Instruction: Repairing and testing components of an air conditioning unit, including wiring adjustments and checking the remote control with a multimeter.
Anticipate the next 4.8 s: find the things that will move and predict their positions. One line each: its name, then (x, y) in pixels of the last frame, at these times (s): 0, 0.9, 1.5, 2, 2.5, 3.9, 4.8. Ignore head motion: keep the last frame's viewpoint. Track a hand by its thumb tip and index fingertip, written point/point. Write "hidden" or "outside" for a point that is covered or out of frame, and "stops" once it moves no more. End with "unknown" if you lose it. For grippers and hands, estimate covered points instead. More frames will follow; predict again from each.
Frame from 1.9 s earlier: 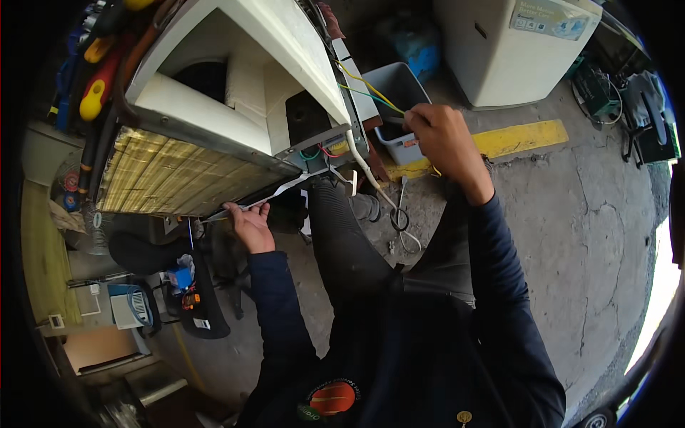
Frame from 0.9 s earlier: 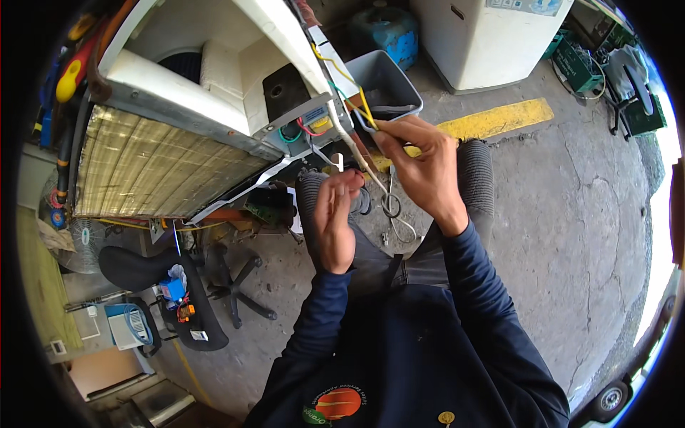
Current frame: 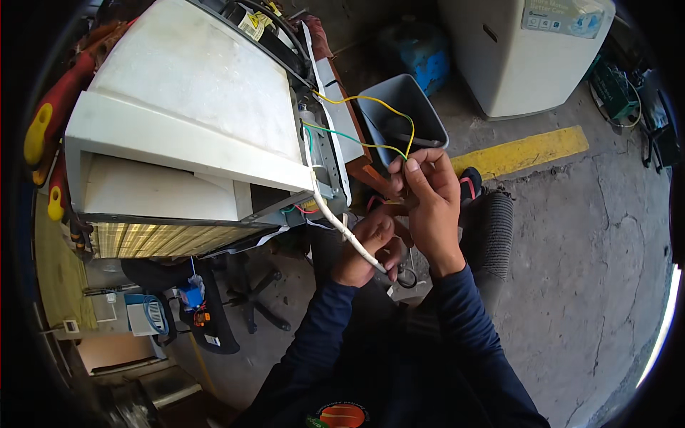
yellow and green wires: (394, 146) (371, 187) (405, 163) (396, 178) (395, 158) (365, 171) (365, 171)
left hand: (387, 216)/(405, 216) (397, 225)/(397, 216) (399, 203)/(406, 194) (391, 209)/(402, 197) (406, 200)/(418, 196) outside outside
right hand: (409, 166)/(411, 161) (376, 216)/(382, 214) (415, 188)/(422, 183) (411, 201)/(413, 198) (429, 172)/(426, 171) (513, 249)/(509, 247) (516, 251)/(508, 251)

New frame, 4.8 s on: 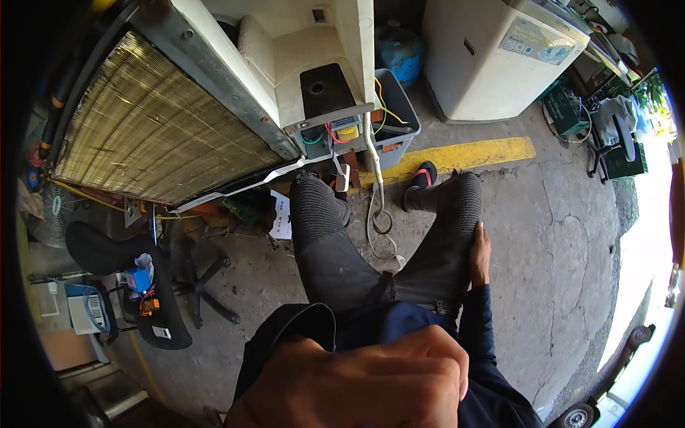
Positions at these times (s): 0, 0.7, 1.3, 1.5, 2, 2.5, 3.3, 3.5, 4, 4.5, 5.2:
small white receiver module on a ribbon cable: (342, 178) (342, 178) (334, 200) (314, 196) (346, 199) (383, 203) (391, 199) (370, 195) (360, 190) (350, 185) hidden
thin black sensor wire: hidden hidden hidden (354, 141) hidden hidden (351, 122) (348, 126) (346, 123) (345, 120) (356, 134)
left hand: outside (328, 170)/(335, 160) (351, 202)/(346, 200) (333, 200)/(331, 198) (360, 193)/(361, 175) (356, 167)/(351, 154) (331, 157)/(338, 139) (335, 158)/(344, 138) (320, 177)/(322, 153) (331, 138)/(322, 129) (333, 138)/(326, 141)
right hand: (480, 224)/(470, 228) (466, 217)/(476, 203) (347, 196)/(346, 180) (346, 187)/(343, 177) (357, 207)/(349, 196) (357, 209)/(353, 188) (376, 197)/(373, 175) (357, 196)/(356, 172) (340, 148)/(339, 143) (345, 149)/(345, 140) (342, 155)/(340, 146)

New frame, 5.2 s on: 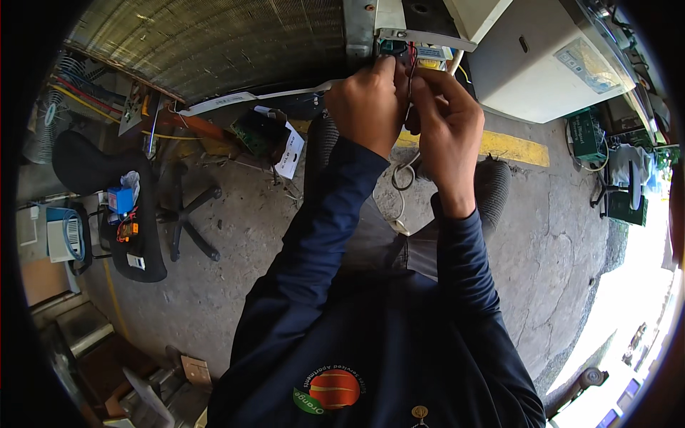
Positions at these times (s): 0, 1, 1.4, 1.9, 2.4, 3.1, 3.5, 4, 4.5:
small white receiver module on a ribbon cable: hidden (432, 151) (416, 156) (395, 143) (378, 133) (396, 135) (378, 148) (335, 145) (361, 139)
thin black sensor wire: (410, 80) (420, 57) (410, 58) (391, 69) (364, 126) (372, 103) (323, 108) (273, 92) hidden
left hand: (395, 72)/(388, 73) (397, 77)/(390, 83) (403, 76)/(394, 83) (382, 99)/(386, 93) (358, 99)/(364, 94) (363, 140)/(371, 139) (319, 140)/(322, 141) (208, 124)/(216, 121) (323, 173)/(333, 148)
right hand: (412, 87)/(409, 79) (433, 72)/(426, 62) (428, 81)/(412, 68) (391, 99)/(389, 71) (385, 140)/(383, 109) (400, 149)/(400, 119) (368, 172)/(366, 133) (332, 159)/(326, 140) (371, 144)/(365, 128)

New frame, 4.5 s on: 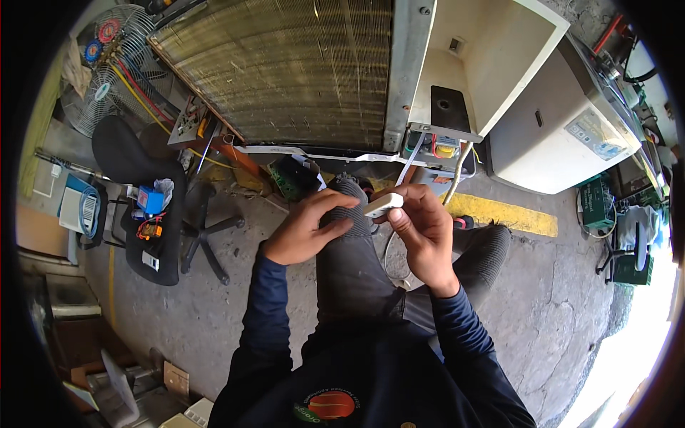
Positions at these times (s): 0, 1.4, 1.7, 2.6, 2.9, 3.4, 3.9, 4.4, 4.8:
small white receiver module on a ribbon cable: (383, 204) (425, 195) (426, 165) (416, 200) (414, 185) stops
left hand: (348, 227)/(359, 208) (414, 148)/(417, 159) (406, 150)/(408, 156) (399, 197)/(401, 190) (348, 208)/(348, 200) (352, 207)/(323, 176) (365, 184)/(355, 176) (371, 177)/(362, 165) (367, 189)/(351, 169)
right hand: (391, 210)/(388, 197) (426, 200)/(431, 184) (427, 176)/(433, 160) (473, 245)/(478, 237) (489, 250)/(494, 239) (467, 223)/(468, 224) (480, 223)/(488, 224) (491, 234)/(497, 232) (487, 227)/(494, 224)

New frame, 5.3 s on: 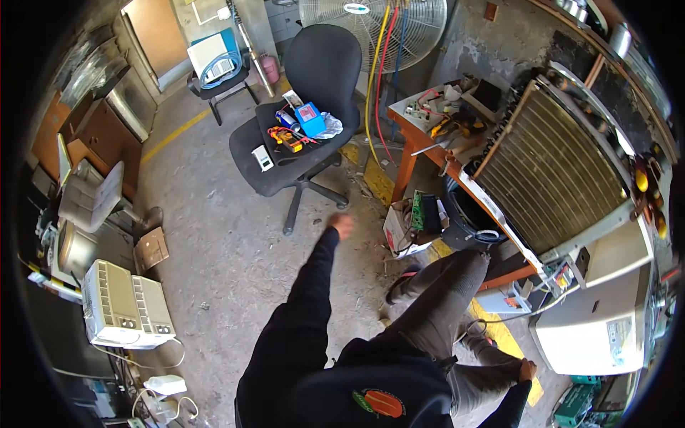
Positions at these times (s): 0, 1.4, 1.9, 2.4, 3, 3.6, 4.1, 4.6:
white remote control: (262, 158) (440, 232) (504, 302) (491, 310) (508, 311) (531, 295) (537, 297) (540, 298)
clear plastic sleeve: (262, 158) (438, 226) (514, 296) (498, 300) (515, 302) (525, 292) (528, 291) (532, 291)
left hand: (357, 227)/(354, 232) (394, 234)/(418, 236) (450, 283)/(455, 294) (447, 295)/(453, 287) (464, 299)/(476, 278) (472, 283)/(490, 279) (479, 285)/(494, 291) (479, 289)/(494, 297)
right hand: (514, 355)/(517, 358) (496, 346)/(503, 342) (495, 302)/(503, 291) (479, 295)/(484, 292) (480, 298)/(493, 285) (477, 311)/(494, 283) (470, 313)/(498, 284) (474, 318)/(500, 287)

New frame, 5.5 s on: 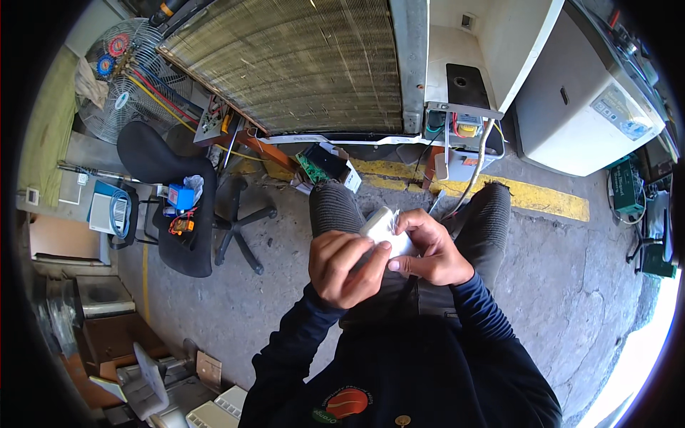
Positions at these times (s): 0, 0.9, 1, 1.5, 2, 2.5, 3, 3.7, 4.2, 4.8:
white remote control: (387, 235) (375, 222) (375, 223) (376, 221) (364, 223) (363, 222) (362, 260) (350, 245) (346, 229) (336, 214)
clear plastic sleeve: (383, 225) (377, 213) (376, 213) (375, 210) (364, 213) (366, 221) (364, 242) (340, 235) (360, 243) (363, 253)
left hand: (370, 244)/(387, 243) (372, 231)/(372, 206) (372, 230)/(372, 205) (367, 228)/(367, 201) (363, 231)/(360, 202) (358, 232)/(355, 206) (356, 242)/(355, 221) (333, 222)/(336, 209) (352, 230)/(349, 211) (358, 237)/(345, 217)
right hand: (392, 272)/(390, 233) (385, 218)/(384, 215) (384, 218)/(383, 217) (384, 215)/(385, 218) (378, 216)/(378, 221) (375, 225)/(376, 229) (379, 225)/(377, 204) (372, 267)/(366, 254) (376, 259)/(375, 255) (376, 247)/(372, 223)

